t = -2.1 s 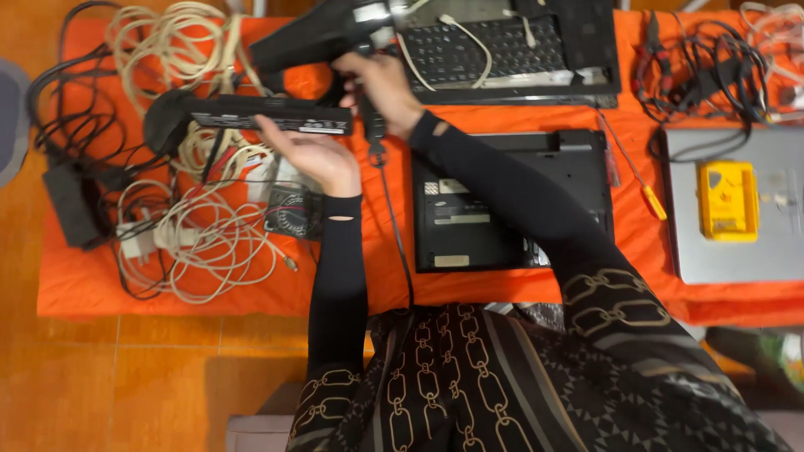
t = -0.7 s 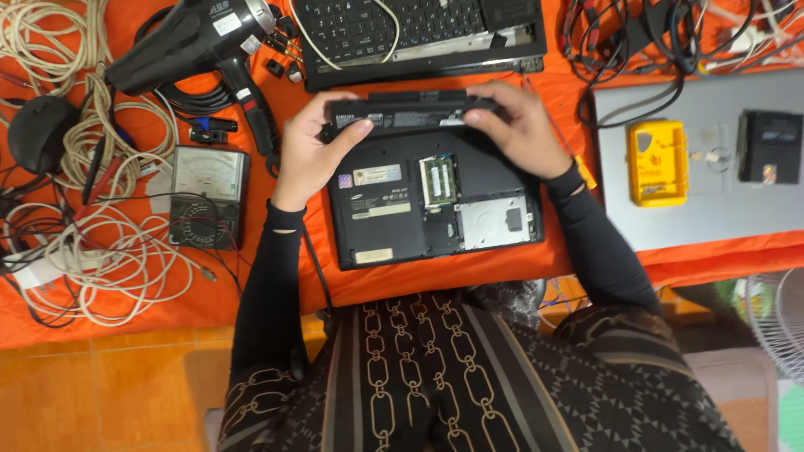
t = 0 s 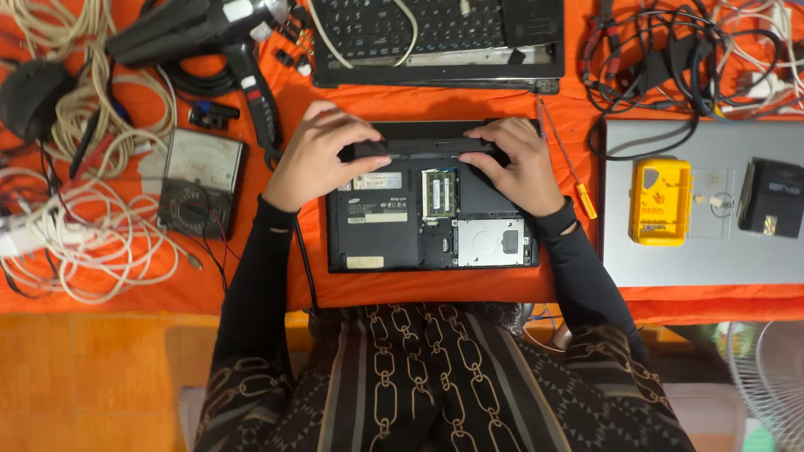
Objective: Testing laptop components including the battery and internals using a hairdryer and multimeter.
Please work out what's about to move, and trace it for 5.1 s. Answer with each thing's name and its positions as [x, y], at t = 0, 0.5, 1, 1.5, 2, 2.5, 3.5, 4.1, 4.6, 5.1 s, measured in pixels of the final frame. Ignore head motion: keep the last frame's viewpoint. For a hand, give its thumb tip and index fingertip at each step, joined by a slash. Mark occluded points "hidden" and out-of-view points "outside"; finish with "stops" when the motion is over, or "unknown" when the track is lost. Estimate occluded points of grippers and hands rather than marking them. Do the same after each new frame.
black laptop battery: [422, 149] [413, 152] [407, 141] [411, 141] [406, 142] [409, 149] [442, 165] stops
red multimeter probe: [103, 153] [103, 153] [103, 153] [64, 162] [72, 150] outside [418, 211] [381, 117] [394, 143] [401, 151]
black multimeter probe: [85, 141] [85, 141] [85, 141] [73, 127] [70, 124] [25, 95] [466, 172] [496, 155] [517, 143] [500, 146]
left hand: [384, 163]/[373, 143] [379, 167]/[372, 138] [291, 129]/[290, 100] [77, 170]/[35, 145] [88, 151]/[53, 127] [1, 151]/outside [380, 235]/[467, 198] [396, 123]/[394, 116] [398, 141]/[394, 133] [413, 147]/[407, 138]
right hand: [462, 161]/[473, 137] [451, 164]/[462, 147] [447, 163]/[453, 131] [439, 169]/[448, 127] [436, 170]/[444, 127] [461, 177]/[451, 126] [458, 176]/[456, 159] [483, 143]/[494, 138] [484, 143]/[474, 148] [468, 142]/[461, 155]

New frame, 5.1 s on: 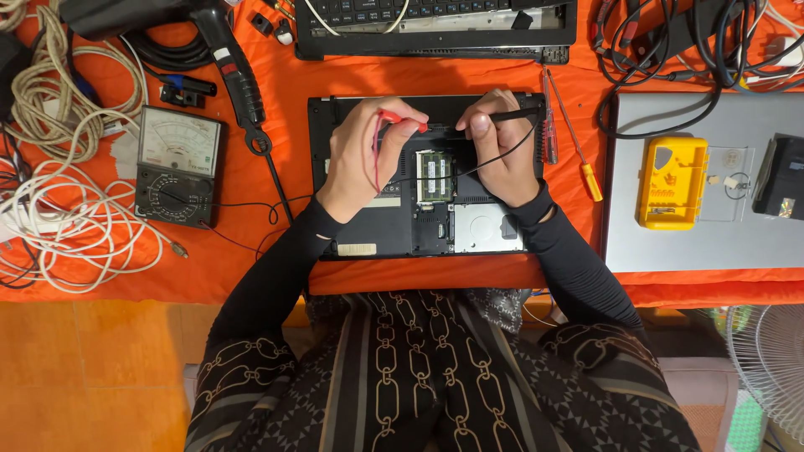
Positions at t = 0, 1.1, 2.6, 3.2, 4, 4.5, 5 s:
red multimeter probe: [402, 122] [446, 153] [440, 150] [406, 118] [414, 123] [432, 139] [447, 157]
black multimeter probe: [511, 116] [502, 133] [501, 140] [509, 136] stops
left hand: [415, 118]/[408, 108] [449, 159]/[454, 138] [440, 150]/[445, 135] [426, 121]/[416, 114] [430, 129]/[421, 116] [443, 138]/[437, 124] [446, 160]/[456, 138]
right hand: [476, 112]/[468, 126] [468, 125]/[469, 130] [467, 130]/[463, 136] [470, 125]/[471, 137] stops

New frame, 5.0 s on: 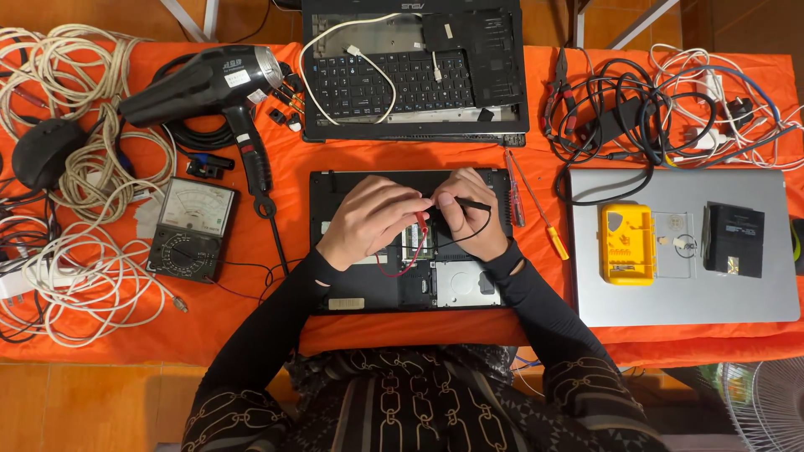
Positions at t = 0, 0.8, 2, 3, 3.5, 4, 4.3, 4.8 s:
red multimeter probe: [420, 217] [395, 196] [433, 205] [423, 210] [375, 186] [385, 186] [391, 188] [393, 188]
left hand: [419, 220]/[426, 202] [408, 200]/[401, 188] [428, 214]/[424, 199] [426, 215]/[426, 201] [396, 191]/[392, 185] [402, 192]/[398, 186] [405, 195]/[400, 186] [409, 195]/[405, 187]

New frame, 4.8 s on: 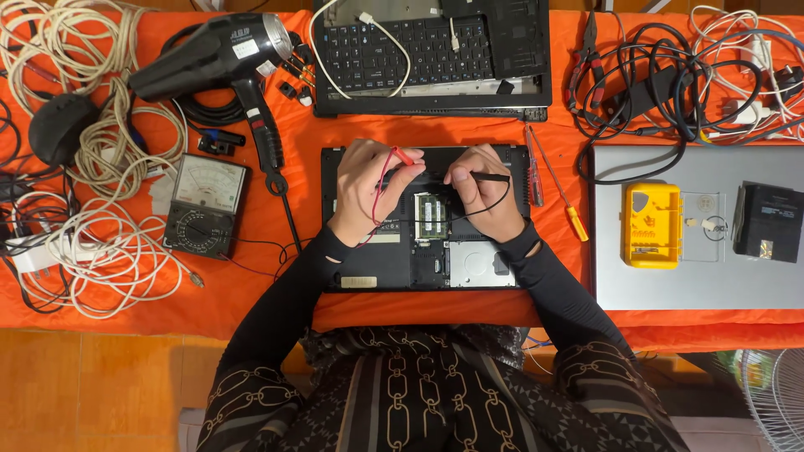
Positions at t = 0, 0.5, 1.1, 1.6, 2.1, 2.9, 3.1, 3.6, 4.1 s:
red multimeter probe: [403, 157] [407, 164] [406, 157] [434, 190] [479, 223] outside outside [40, 191] [48, 195]
black multimeter probe: [489, 177] [484, 175] [491, 169] [489, 166] [443, 156] [59, 136] [45, 150] [50, 164] [67, 163]
left hand: [420, 165]/[415, 156] [424, 168]/[421, 159] [418, 165]/[410, 159] [435, 195]/[437, 178] [445, 204]/[478, 195] [19, 161]/outside [4, 172]/outside [59, 225]/outside [285, 157]/[277, 117]
right hand: [454, 168]/[456, 178] [452, 167]/[451, 176] [448, 167]/[447, 176] [451, 158]/[449, 155] [433, 170]/[431, 151] [436, 153]/[439, 132] [438, 151]/[439, 131] [442, 153]/[442, 135] [430, 192]/[438, 150]

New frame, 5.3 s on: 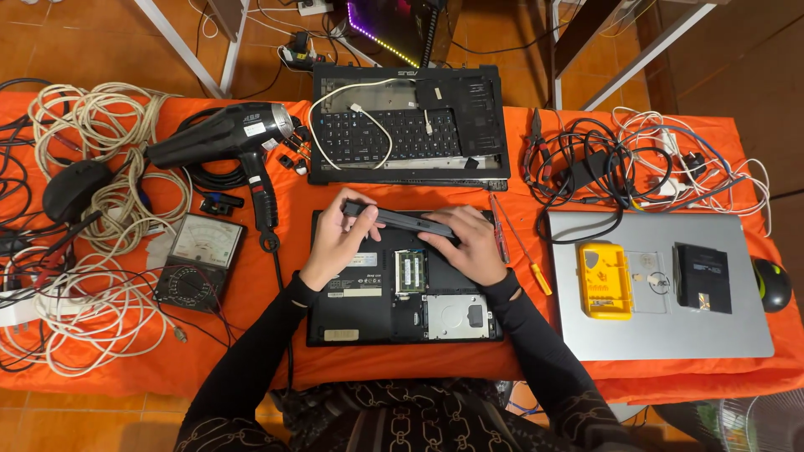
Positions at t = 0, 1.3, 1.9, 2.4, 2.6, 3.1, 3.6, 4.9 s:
left hand: [375, 211]/[374, 207] [370, 209]/[371, 207] [370, 210]/[370, 208] [373, 214]/[370, 209] [375, 218]/[369, 205] [373, 216]/[330, 162] [371, 220]/[360, 172] [375, 229]/[358, 187]
right hand: [422, 238]/[429, 217] [447, 226]/[449, 212] [445, 227]/[448, 213] [445, 229]/[448, 215] [444, 228]/[448, 213] [429, 236]/[443, 200] [422, 246]/[439, 202] [424, 250]/[434, 215]

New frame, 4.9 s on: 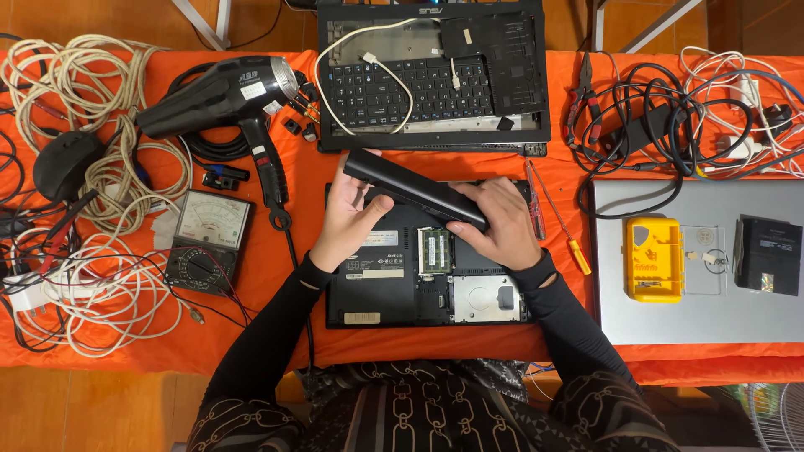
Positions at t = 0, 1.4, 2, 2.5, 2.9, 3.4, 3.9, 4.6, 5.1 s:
right hand: [446, 227]/[459, 187] [461, 214]/[451, 200] stops

